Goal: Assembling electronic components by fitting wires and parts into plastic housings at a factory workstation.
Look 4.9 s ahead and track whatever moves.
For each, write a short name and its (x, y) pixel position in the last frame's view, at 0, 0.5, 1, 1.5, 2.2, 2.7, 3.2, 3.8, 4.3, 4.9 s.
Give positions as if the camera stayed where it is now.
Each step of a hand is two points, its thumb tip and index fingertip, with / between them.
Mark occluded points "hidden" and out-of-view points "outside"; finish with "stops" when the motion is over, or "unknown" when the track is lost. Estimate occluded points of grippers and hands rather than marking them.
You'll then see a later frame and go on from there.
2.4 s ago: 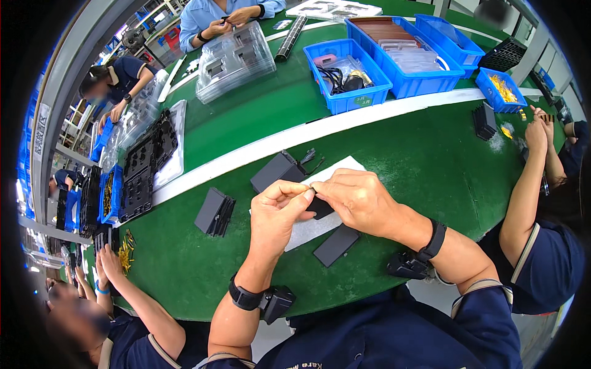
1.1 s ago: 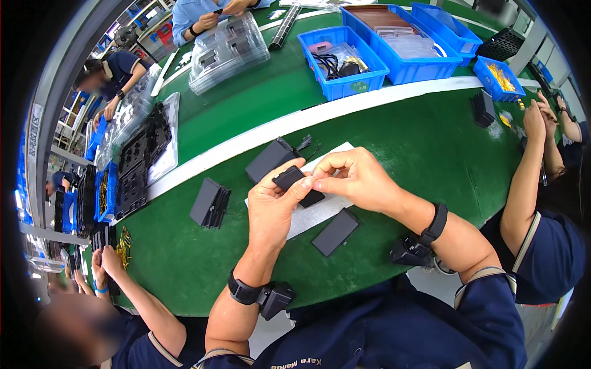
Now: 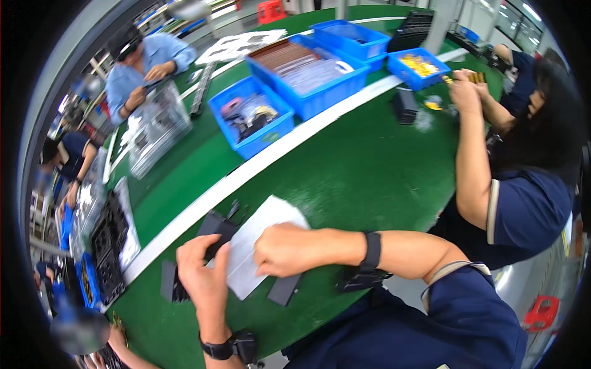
black plastic cover: (215, 231) (215, 229) (249, 241) (250, 243) (252, 244) (251, 245) (250, 245) (252, 246) (250, 253) (251, 255)
left hand: (224, 249)/(213, 239) (220, 243)/(210, 241) (248, 245)/(241, 231) (235, 241)/(237, 234) (237, 238)/(239, 230) (240, 238)/(241, 228) (241, 236)/(242, 226) (241, 238)/(238, 227) (242, 243)/(238, 238) (245, 243)/(243, 233)
right hand: (263, 271)/(271, 265) (258, 262)/(269, 255) (254, 236)/(265, 230) (260, 237)/(271, 231) (259, 238)/(270, 233) (258, 226)/(255, 223) (259, 224)/(253, 223) (261, 223)/(261, 223) (256, 238)/(257, 238) (256, 233)/(255, 230)

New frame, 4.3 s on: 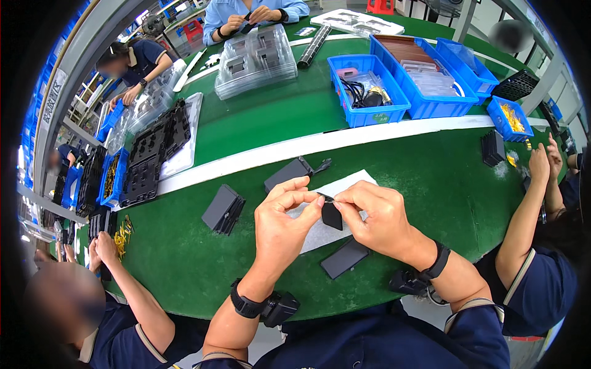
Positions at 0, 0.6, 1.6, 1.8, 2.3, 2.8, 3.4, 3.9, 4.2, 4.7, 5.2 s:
black plastic cover: (331, 214) (332, 216) (337, 215) (335, 216) (335, 216) (329, 217) (328, 218) (306, 207) (308, 201) (313, 204) (302, 210)
left hand: (319, 202)/(316, 195) (324, 203)/(324, 192) (323, 207)/(326, 194) (325, 208)/(327, 193) (323, 202)/(326, 201) (322, 202)/(322, 197) (319, 204)/(318, 202) (289, 188)/(291, 184) (314, 190)/(310, 180) (325, 195)/(322, 191) (296, 189)/(295, 175)
right hand: (341, 202)/(343, 202) (342, 197)/(341, 195) (348, 196)/(345, 192) (349, 199)/(346, 193) (342, 200)/(342, 195) (335, 202)/(332, 198) (336, 211)/(332, 200) (320, 214)/(328, 207) (326, 217)/(336, 215) (332, 204)/(333, 198) (320, 200)/(323, 210)

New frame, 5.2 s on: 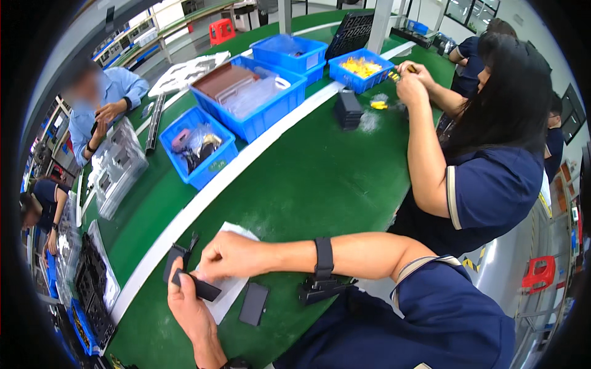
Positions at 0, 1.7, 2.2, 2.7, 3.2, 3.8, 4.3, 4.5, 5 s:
black plastic cover: (198, 286) (159, 321) stops
black plastic cover: (174, 260) (174, 260) (174, 260) (179, 259) (179, 261) (186, 257) (214, 277) stops
left hand: (184, 272)/(181, 258) (173, 335)/(141, 308) (185, 282)/(163, 250) (190, 276)/(168, 250) (191, 275)/(169, 256) (203, 272)/(172, 254) (208, 267)/(206, 258) (208, 267)/(209, 258) (193, 271)/(195, 263)
right hand: (201, 272)/(212, 276) (210, 247)/(217, 249) (215, 253)/(225, 252) (218, 255)/(224, 253) (219, 257)/(227, 256) (208, 245)/(210, 250) (223, 259)/(222, 254) (220, 255)/(218, 254) (216, 258)/(205, 258)

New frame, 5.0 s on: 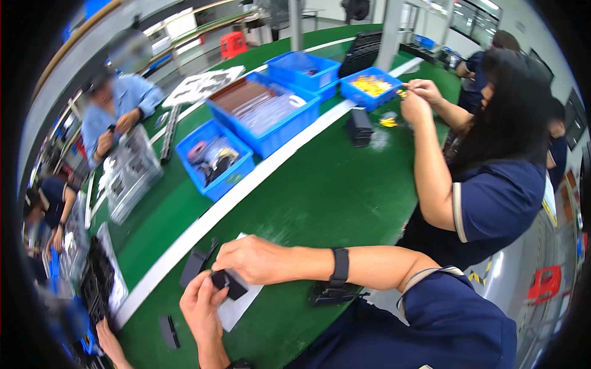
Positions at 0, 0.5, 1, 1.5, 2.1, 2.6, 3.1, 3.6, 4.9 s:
black plastic cover: (230, 283) (235, 285) (232, 287) (227, 291) (222, 291) (205, 288) (214, 288) (264, 311) (265, 310)
black plastic cover: (193, 268) (193, 268) (193, 268) (193, 268) (193, 268) (193, 268) (193, 268) (193, 268) (213, 273)
left hand: (206, 279)/(208, 272) (211, 280)/(210, 273) (221, 277)/(222, 270) (221, 274)/(220, 270) (215, 272)/(215, 271) (209, 270)/(208, 266) (214, 278)/(208, 273) (264, 299)/(258, 288) (224, 280)/(201, 262)
right hand: (230, 267)/(219, 266) (230, 270)/(233, 268) (229, 273)/(226, 270) (230, 272)/(226, 267) (231, 280)/(220, 267) (230, 283)/(234, 275) (224, 280)/(228, 277) (217, 244)/(223, 255) (217, 271)/(223, 271)

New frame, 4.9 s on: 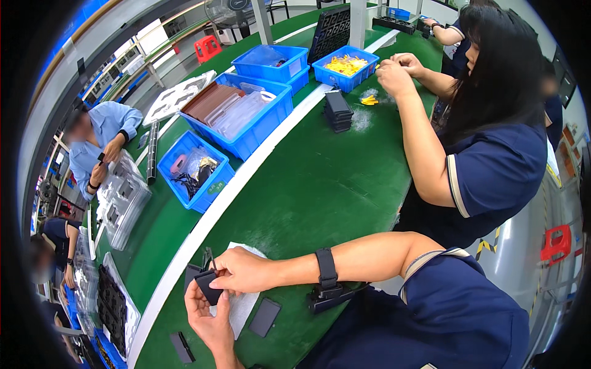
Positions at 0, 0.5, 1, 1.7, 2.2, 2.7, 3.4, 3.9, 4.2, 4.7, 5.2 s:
black plastic cover: (210, 287) (223, 296) (220, 297) (228, 295) (222, 295) (224, 298) (216, 296) (211, 299) (210, 299) (264, 316) (266, 321)
left hand: (222, 292)/(197, 278) (205, 294)/(201, 289) (198, 295)/(198, 289) (216, 291)/(215, 283) (214, 287)/(212, 277) (217, 286)/(215, 284) (206, 284)/(202, 276) (211, 285)/(208, 278) (206, 286)/(200, 275) (257, 295)/(248, 283) (205, 292)/(188, 283)
right hand: (211, 285)/(219, 284) (216, 286)/(214, 282) (223, 290)/(223, 286) (226, 277)/(227, 275) (226, 279)/(220, 272) (228, 283)/(219, 278) (232, 293)/(237, 284) (226, 286)/(228, 281) (223, 286)/(228, 285) (213, 252)/(219, 260) (225, 273)/(229, 275)

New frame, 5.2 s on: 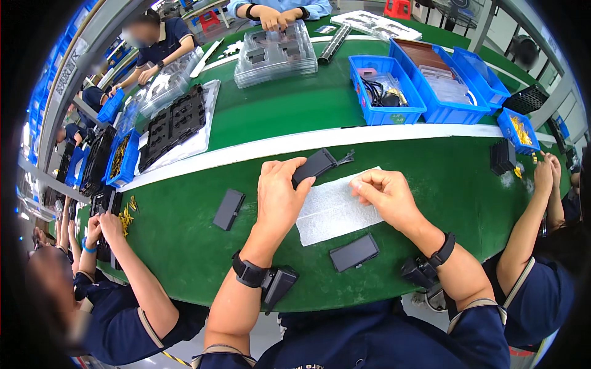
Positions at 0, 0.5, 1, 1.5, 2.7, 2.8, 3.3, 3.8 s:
black plastic cover: (313, 167) (343, 179) (351, 201) (350, 199) (348, 208) (348, 208) (343, 206) (348, 205)
left hand: (309, 183)/(302, 163) (338, 189)/(334, 182) (344, 191)/(339, 181) (335, 184)/(337, 181) (343, 192)/(343, 187) (343, 193)/(343, 187) (332, 191)/(331, 184) (342, 189)/(341, 185)
right hand: (355, 184)/(353, 189) (364, 173)/(364, 170) (362, 189)/(359, 180) (374, 183)/(365, 179) (354, 192)/(352, 190) (354, 192)/(352, 190) (345, 192)/(344, 184) (355, 194)/(351, 185)

